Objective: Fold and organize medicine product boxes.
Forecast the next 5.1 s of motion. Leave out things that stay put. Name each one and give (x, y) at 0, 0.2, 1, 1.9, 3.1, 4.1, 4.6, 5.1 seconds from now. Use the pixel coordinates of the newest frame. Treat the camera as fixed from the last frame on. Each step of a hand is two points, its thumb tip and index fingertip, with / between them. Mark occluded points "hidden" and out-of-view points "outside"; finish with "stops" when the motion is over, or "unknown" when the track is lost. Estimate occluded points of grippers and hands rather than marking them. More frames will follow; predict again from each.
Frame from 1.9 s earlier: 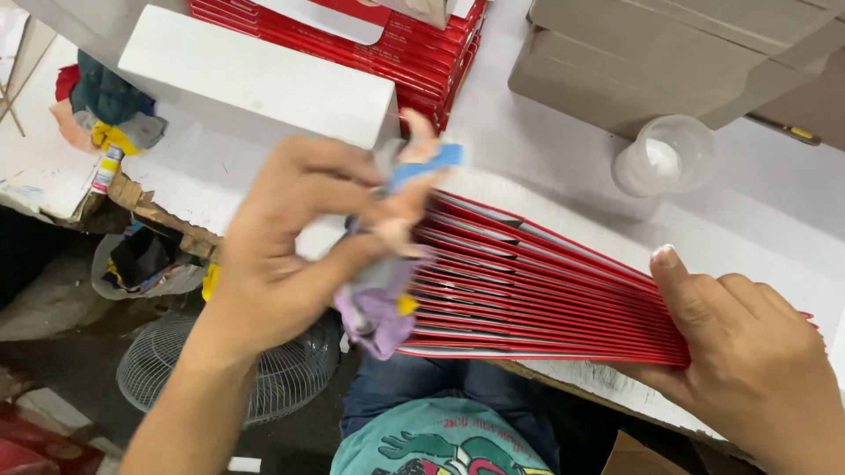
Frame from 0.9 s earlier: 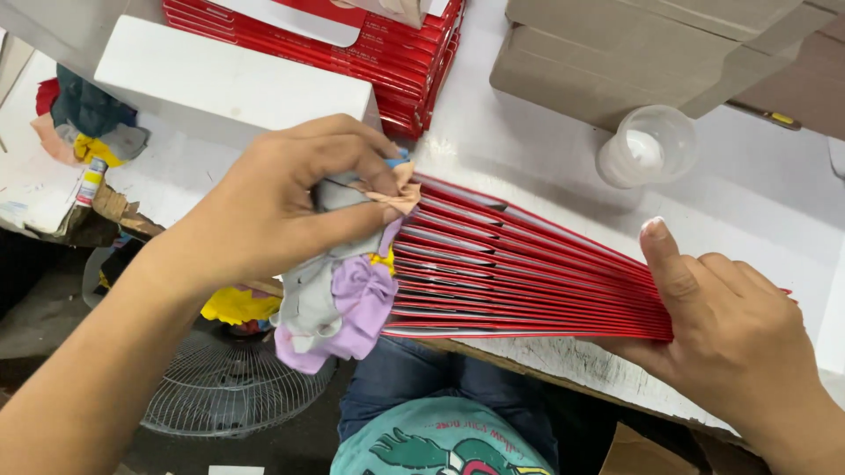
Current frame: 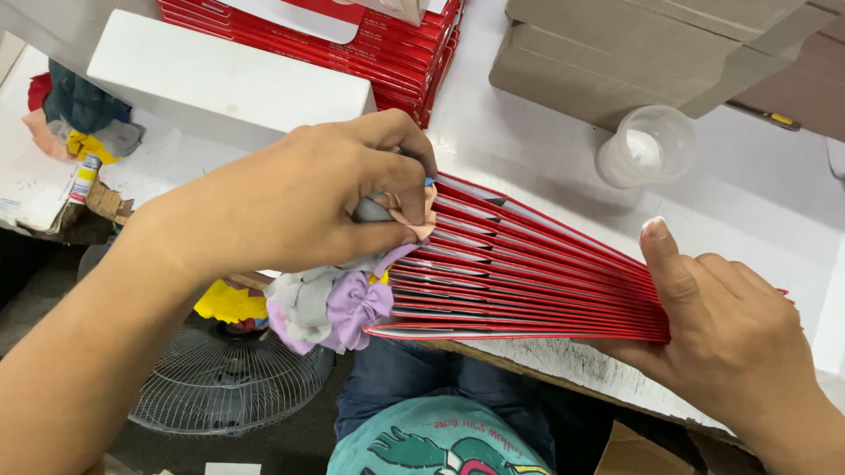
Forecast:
multicolored cloth rag: (346, 264) (348, 264) (359, 272) (376, 271) (345, 245) (381, 243) (385, 251) (391, 271)
bunch of flat red medicine cartons: (541, 277) (542, 277) (538, 263) (538, 268) (534, 267) (537, 255) stops
left hand: (407, 240)/(412, 218) (424, 241)/(408, 217) (439, 263)/(419, 230) (395, 257)/(415, 241) (359, 236)/(381, 215) (393, 246)/(383, 189) (395, 252)/(382, 233) (432, 256)/(418, 249)

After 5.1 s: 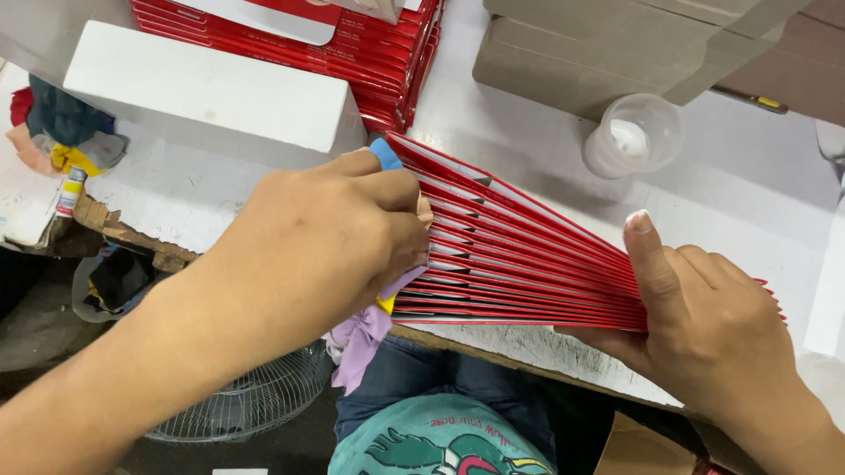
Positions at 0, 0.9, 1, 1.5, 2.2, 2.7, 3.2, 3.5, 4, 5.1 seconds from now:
multicolored cloth rag: (376, 270) (352, 269) (358, 264) (397, 259) (395, 267) (343, 253) (388, 281) (395, 275) (352, 276) (398, 276)
left hand: (418, 254)/(403, 247) (361, 239)/(378, 216) (364, 227)/(380, 204) (421, 281)/(401, 255) (410, 269)/(412, 199) (341, 227)/(345, 196) (412, 287)/(412, 254) (431, 287)/(424, 252) (355, 262)/(374, 228) (409, 302)/(409, 274)

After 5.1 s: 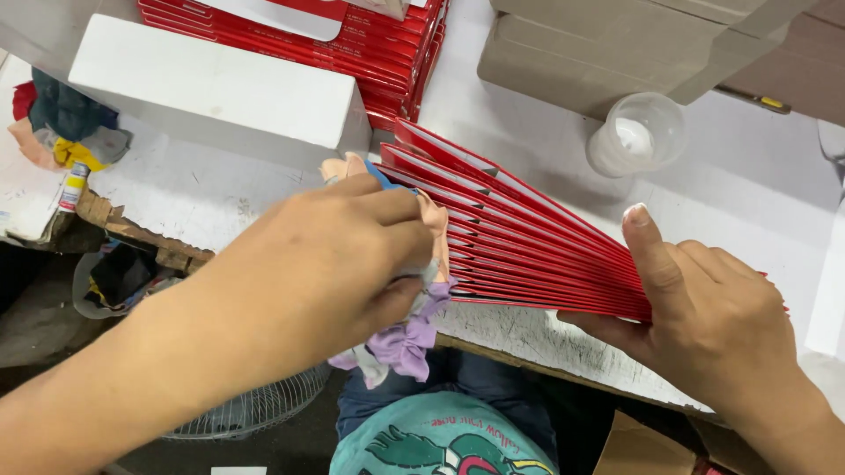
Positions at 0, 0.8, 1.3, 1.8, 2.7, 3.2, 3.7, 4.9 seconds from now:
multicolored cloth rag: (403, 270) (305, 245) (232, 224) (237, 233) stops
bunch of flat red medicine cartons: (531, 240) (516, 243) (514, 274) (520, 272) (556, 378) (559, 368) (588, 340) (507, 316)
left hand: (413, 295)/(414, 268) (290, 218)/(291, 199) (303, 237)/(281, 194) (419, 308)/(482, 172) (387, 353)/(418, 311) (417, 385)/(434, 290) (463, 354)/(463, 268) (439, 290)/(386, 229)
right hand: (569, 321)/(641, 203) (573, 321)/(646, 207) (571, 336)/(641, 225) (570, 365)/(655, 243) (666, 444)/outside (658, 434)/outside (704, 394)/outside (611, 289)/(676, 249)

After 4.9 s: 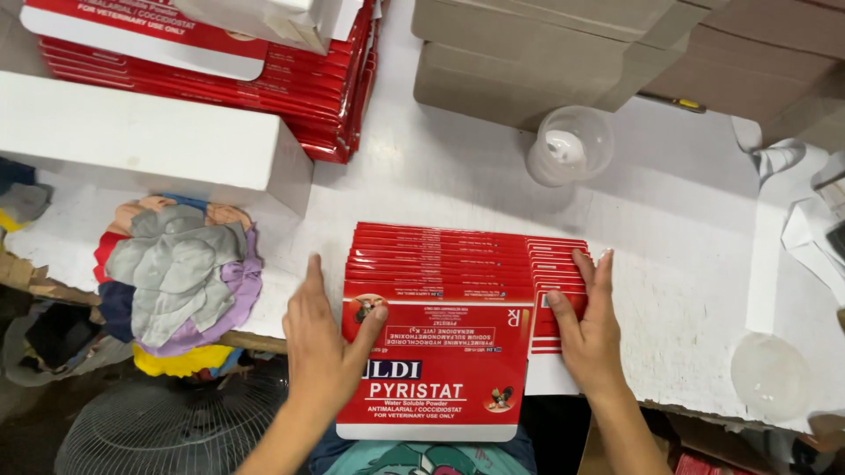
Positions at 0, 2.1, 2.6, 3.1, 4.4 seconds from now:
bunch of flat red medicine cartons: (456, 330) (659, 269) (652, 278) (449, 332) (436, 298)
white rectangular box: (271, 18) (271, 18) (271, 18) (271, 18) outside
left hand: (385, 312)/(326, 256) outside/(821, 276) (508, 286)/(468, 263) (305, 336)/(331, 337) outside
right hand: (554, 292)/(609, 248) (812, 280)/outside (667, 366)/(765, 349) (558, 347)/(610, 310) (530, 320)/(592, 282)

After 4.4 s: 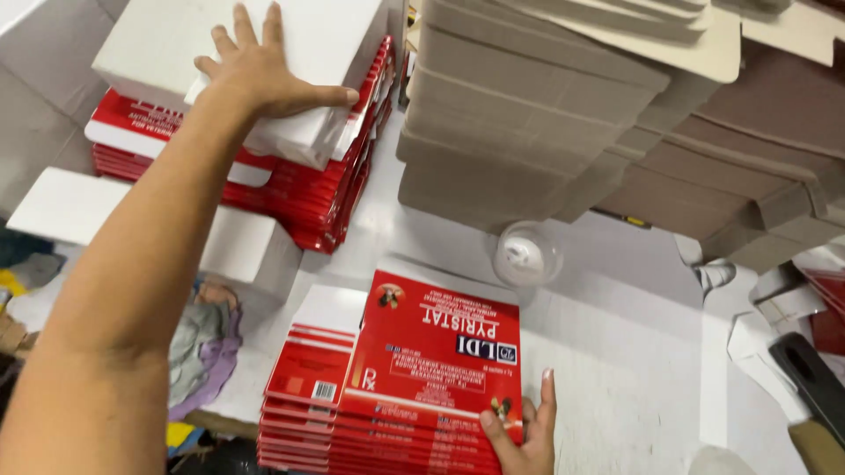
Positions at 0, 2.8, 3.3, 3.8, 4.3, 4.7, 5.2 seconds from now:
bunch of flat red medicine cartons: (403, 380) hidden (275, 155) (278, 64) (303, 70) (291, 65) (292, 83)
white rectangular box: (297, 73) (359, 342) (359, 342) (359, 342) (359, 342) (359, 342) (388, 336)
off-white rectangular box: (156, 50) hidden hidden (66, 54) (179, 26) (175, 29) (182, 70)

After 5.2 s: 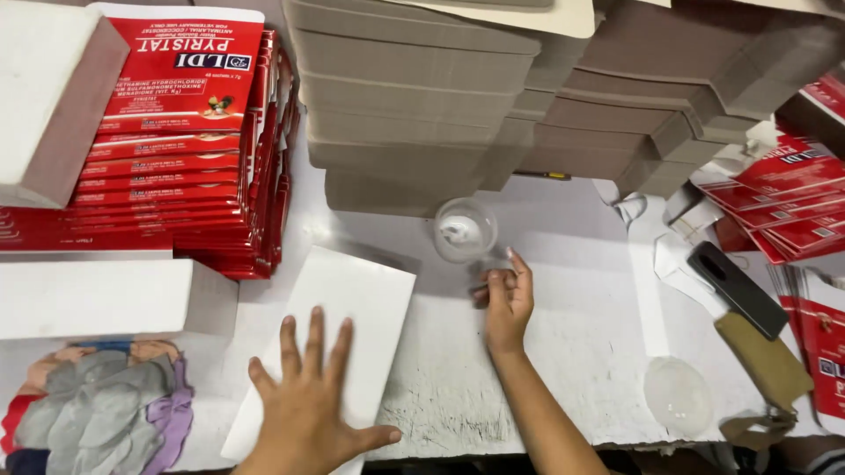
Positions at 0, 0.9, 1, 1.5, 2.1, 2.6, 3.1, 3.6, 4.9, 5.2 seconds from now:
white rectangular box: (330, 356) (277, 396) (221, 388) (172, 111) stops
clear plastic glue cup: (465, 231) (465, 231) (465, 231) (465, 231) (465, 231) (491, 253) (708, 394) (701, 292) hidden hidden
round translucent plastic lid: (677, 396) (677, 396) (677, 396) (677, 396) (677, 396) (677, 396) (677, 396) (676, 315) hidden hidden
left hand: (393, 444)/(344, 321) (234, 398)/(232, 380) (184, 419)/(175, 373) (220, 117)/(146, 19) (321, 233)/(310, 204) (347, 331)/(343, 310) (356, 330)/(353, 314) (355, 334)/(354, 317) (338, 330)/(334, 315) (331, 327)/(329, 315)
right hand: (492, 276)/(507, 252) (490, 266)/(514, 238) (490, 265)/(514, 236) (493, 267)/(520, 242) (462, 274)/(538, 238) (464, 274)/(563, 228) (673, 400)/(809, 440) (665, 306)/(786, 299) unknown

